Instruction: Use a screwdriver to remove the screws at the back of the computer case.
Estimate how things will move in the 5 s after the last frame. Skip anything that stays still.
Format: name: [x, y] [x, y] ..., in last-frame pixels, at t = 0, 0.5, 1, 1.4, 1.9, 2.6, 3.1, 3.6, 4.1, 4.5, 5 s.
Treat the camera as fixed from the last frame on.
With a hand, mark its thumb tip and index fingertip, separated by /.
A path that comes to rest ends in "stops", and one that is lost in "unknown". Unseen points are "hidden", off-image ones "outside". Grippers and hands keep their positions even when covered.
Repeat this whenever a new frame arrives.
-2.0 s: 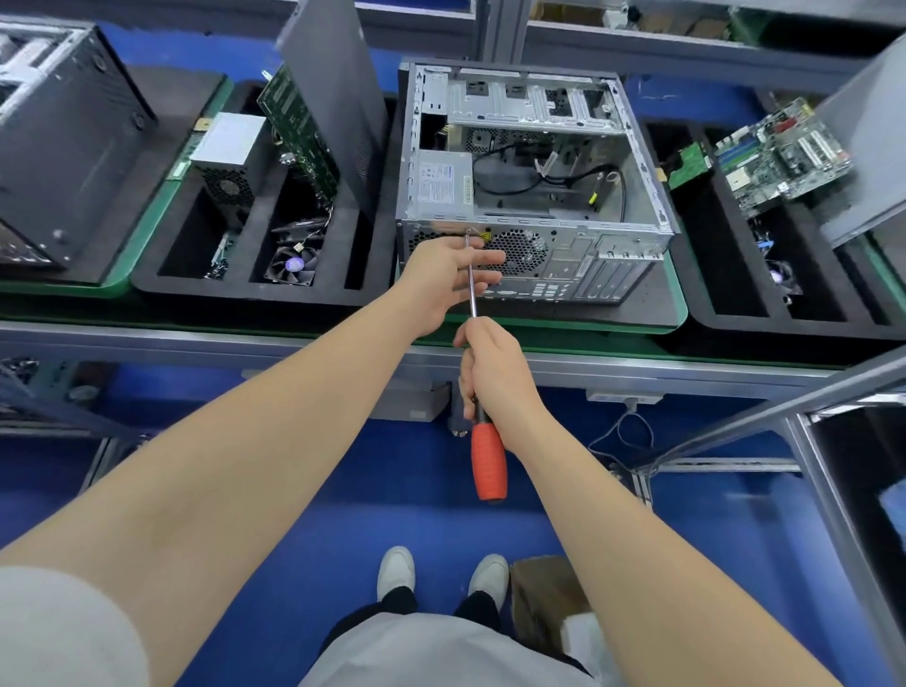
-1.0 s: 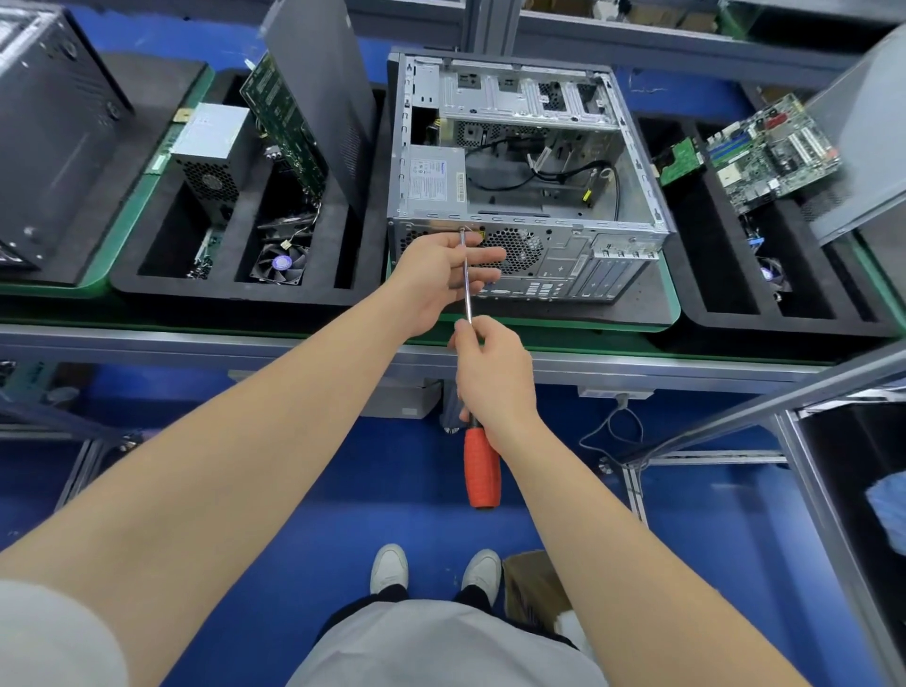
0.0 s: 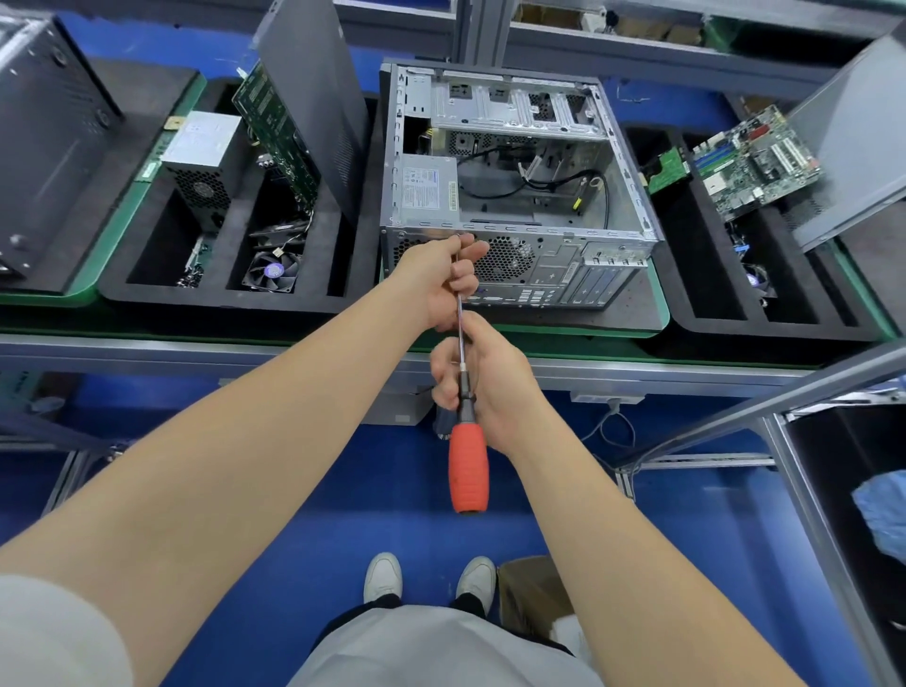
red-handled screwdriver: [467, 425] [476, 435] [467, 429] [471, 427] [482, 439] [504, 489] [482, 427] [489, 486] [465, 436] [510, 484] [481, 432]
left hand: [455, 247]/[470, 248] [462, 253]/[483, 250] [455, 254]/[478, 257] [474, 207]/[472, 202] [464, 255]/[472, 213] [471, 259]/[466, 198] [468, 247]/[464, 189] [470, 254]/[451, 174] [468, 248]/[451, 174] [474, 249]/[452, 175] [469, 243]/[452, 177]
right hand: [456, 320]/[439, 334] [467, 332]/[455, 349] [455, 322]/[437, 326] [457, 321]/[439, 323] [472, 332]/[448, 346] [479, 346]/[472, 340] [458, 329]/[437, 308] [470, 337]/[468, 339] [454, 329]/[433, 329] [482, 333]/[477, 347] [460, 327]/[440, 320]

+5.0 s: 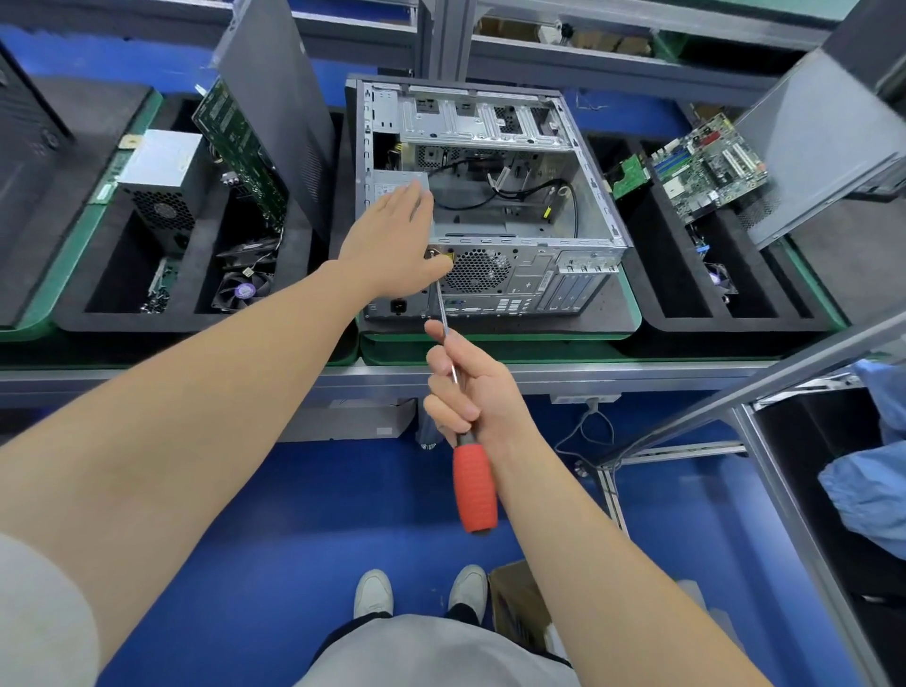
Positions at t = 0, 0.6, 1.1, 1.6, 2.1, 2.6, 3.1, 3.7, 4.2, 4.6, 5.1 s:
red-handled screwdriver: [469, 445] [448, 449] [453, 456] [446, 447] [464, 444] [452, 443] [459, 446] [476, 438] [452, 446] [460, 453] [469, 430]
left hand: [446, 256]/[425, 191] [447, 261]/[425, 190] [446, 266]/[426, 193] [442, 245]/[426, 194] [423, 270]/[443, 271] [436, 256]/[456, 259] [441, 267]/[452, 259] [434, 267]/[449, 257] [435, 254]/[448, 261] [438, 267]/[447, 270] [449, 270]/[461, 282]
right hand: [442, 341]/[422, 335] [438, 344]/[413, 342] [437, 348]/[424, 356] [427, 336]/[407, 335] [436, 342]/[422, 345] [439, 333]/[422, 347] [436, 335]/[424, 345] [442, 329]/[432, 342] [427, 339]/[421, 342] [430, 347]/[429, 354] [465, 301]/[447, 320]

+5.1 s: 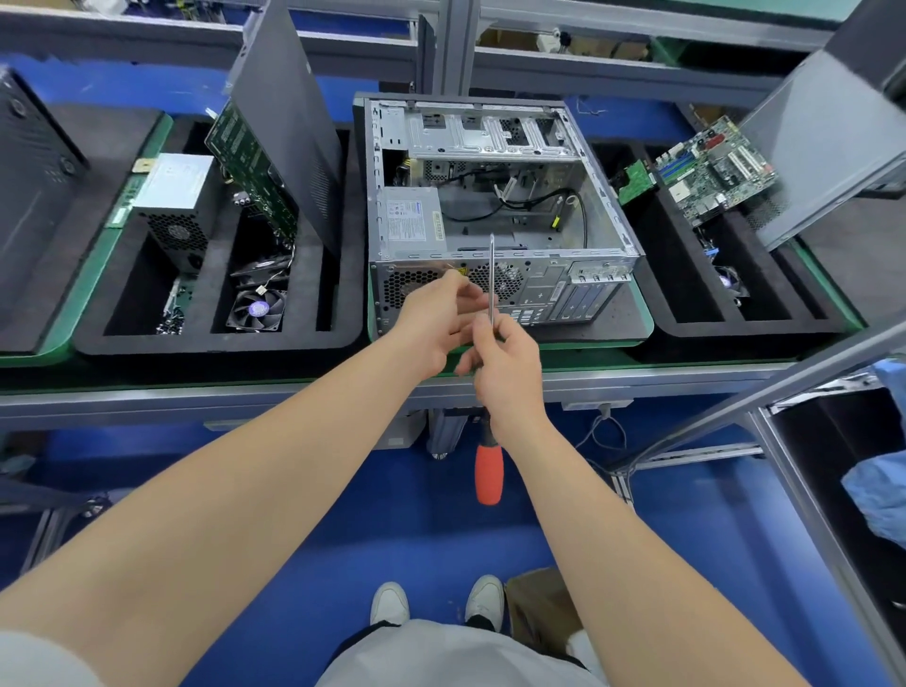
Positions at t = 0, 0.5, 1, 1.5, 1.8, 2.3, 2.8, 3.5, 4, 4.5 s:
red-handled screwdriver: [488, 445] [574, 396] [690, 381] [730, 381] [717, 360] [712, 328] [543, 343] [445, 470] [449, 461] [432, 462]
left hand: [463, 285]/[475, 296] [562, 295]/[573, 302] [668, 303]/[668, 314] [684, 304]/[680, 304] [682, 282]/[680, 297] [701, 198]/[719, 205] [469, 185]/[485, 198] [394, 300]/[406, 289] [390, 288]/[406, 279] [388, 284]/[404, 279]
right hand: [480, 316]/[463, 336] [589, 275]/[581, 308] [676, 287]/[671, 310] [699, 300]/[691, 310] [705, 284]/[690, 304] [703, 222]/[706, 245] [494, 245]/[504, 275] [410, 370]/[407, 396] [410, 364]/[407, 387] [401, 356]/[386, 381]

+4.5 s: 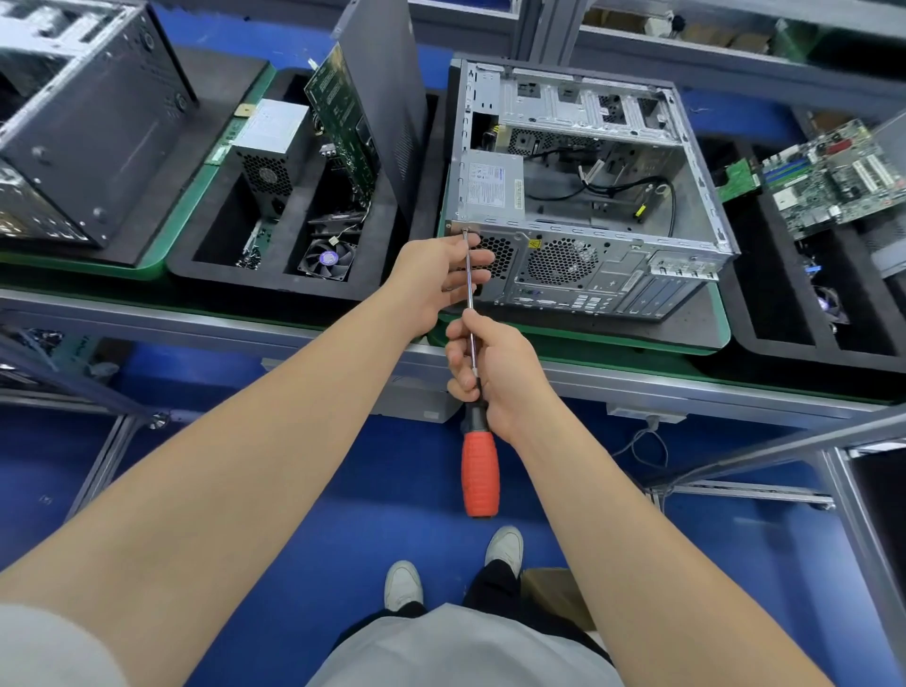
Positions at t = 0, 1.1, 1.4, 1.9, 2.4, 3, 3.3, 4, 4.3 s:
red-handled screwdriver: [477, 426] [470, 435] [453, 428] [465, 429] [474, 416] [484, 437] [483, 415] [472, 428] [496, 416]
right hand: [463, 318]/[445, 338] [467, 321]/[464, 351] [453, 320]/[437, 344] [460, 323]/[444, 338] [467, 308]/[451, 321] [474, 313]/[465, 330] [470, 305]/[455, 315] [465, 314]/[455, 330] [470, 308]/[458, 316]

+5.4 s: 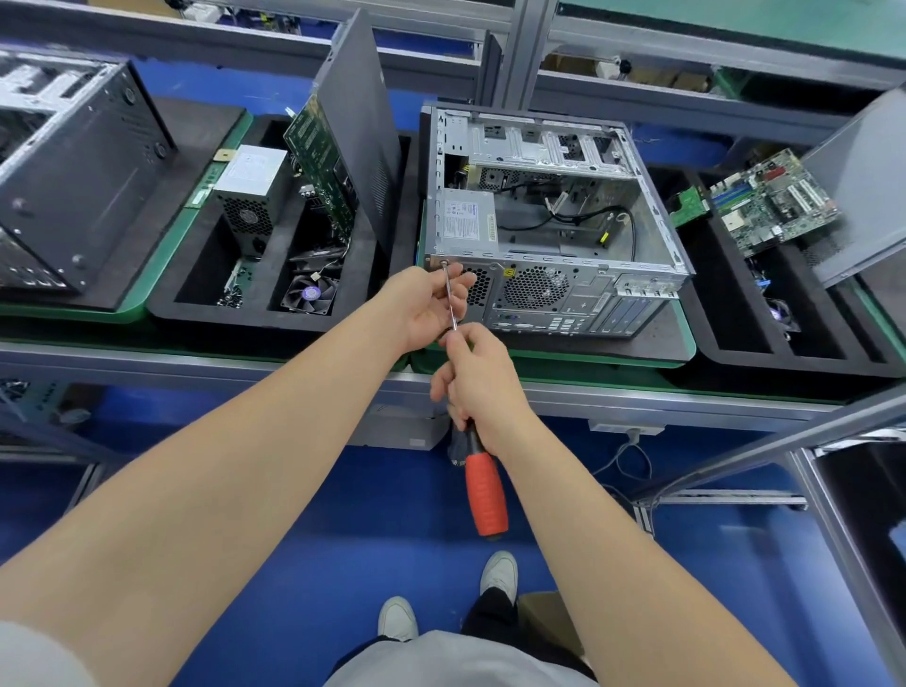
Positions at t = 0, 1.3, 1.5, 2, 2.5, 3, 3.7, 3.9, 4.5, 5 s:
red-handled screwdriver: [476, 450] [462, 439] [477, 439] [443, 451] [480, 435] [450, 450] [453, 446] [476, 437] [448, 455] [459, 465]
right hand: [460, 337]/[449, 350] [450, 325]/[434, 334] [450, 327]/[439, 328] [425, 331]/[427, 342] [451, 324]/[436, 317] [432, 334]/[428, 333] [443, 328]/[429, 333] [449, 328]/[438, 326] [431, 337]/[426, 340] [435, 347]/[434, 352]

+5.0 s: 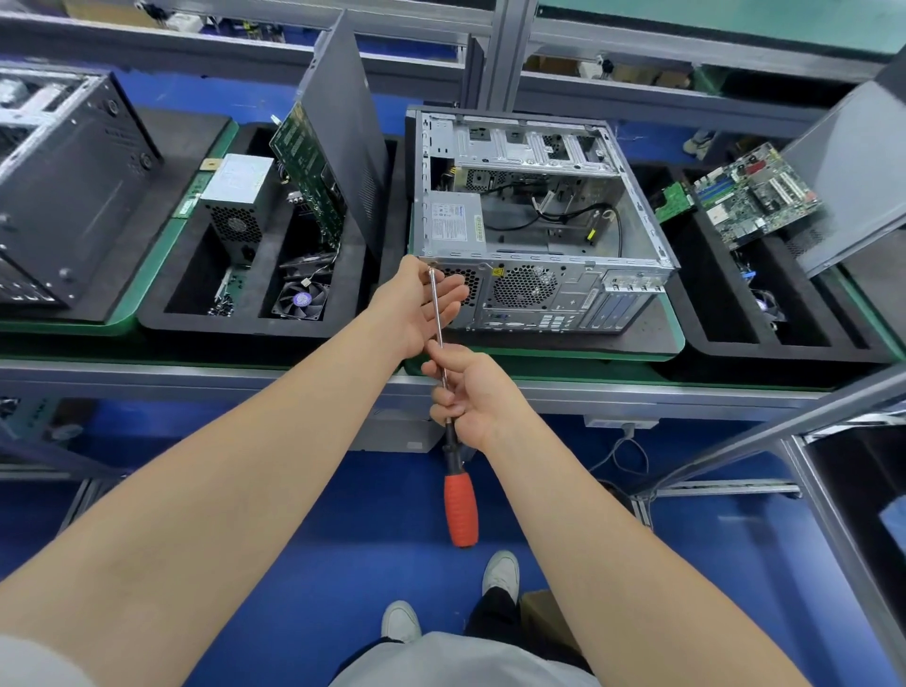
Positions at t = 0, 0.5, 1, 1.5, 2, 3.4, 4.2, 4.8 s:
red-handled screwdriver: [454, 465] [522, 439] [669, 311] [713, 405] [728, 406] [537, 374] [465, 457] [456, 467]
left hand: [432, 274]/[443, 277] [531, 315]/[535, 321] [660, 318]/[664, 324] [708, 310]/[714, 320] [722, 318]/[714, 323] [440, 223]/[455, 235] [430, 339]/[426, 328] [425, 344]/[423, 327]
right hand: [426, 349]/[426, 353] [544, 330]/[530, 339] [670, 315]/[654, 321] [721, 321]/[713, 341] [743, 328]/[725, 337] [473, 261]/[460, 293] [438, 365]/[420, 375] [430, 362]/[415, 369]

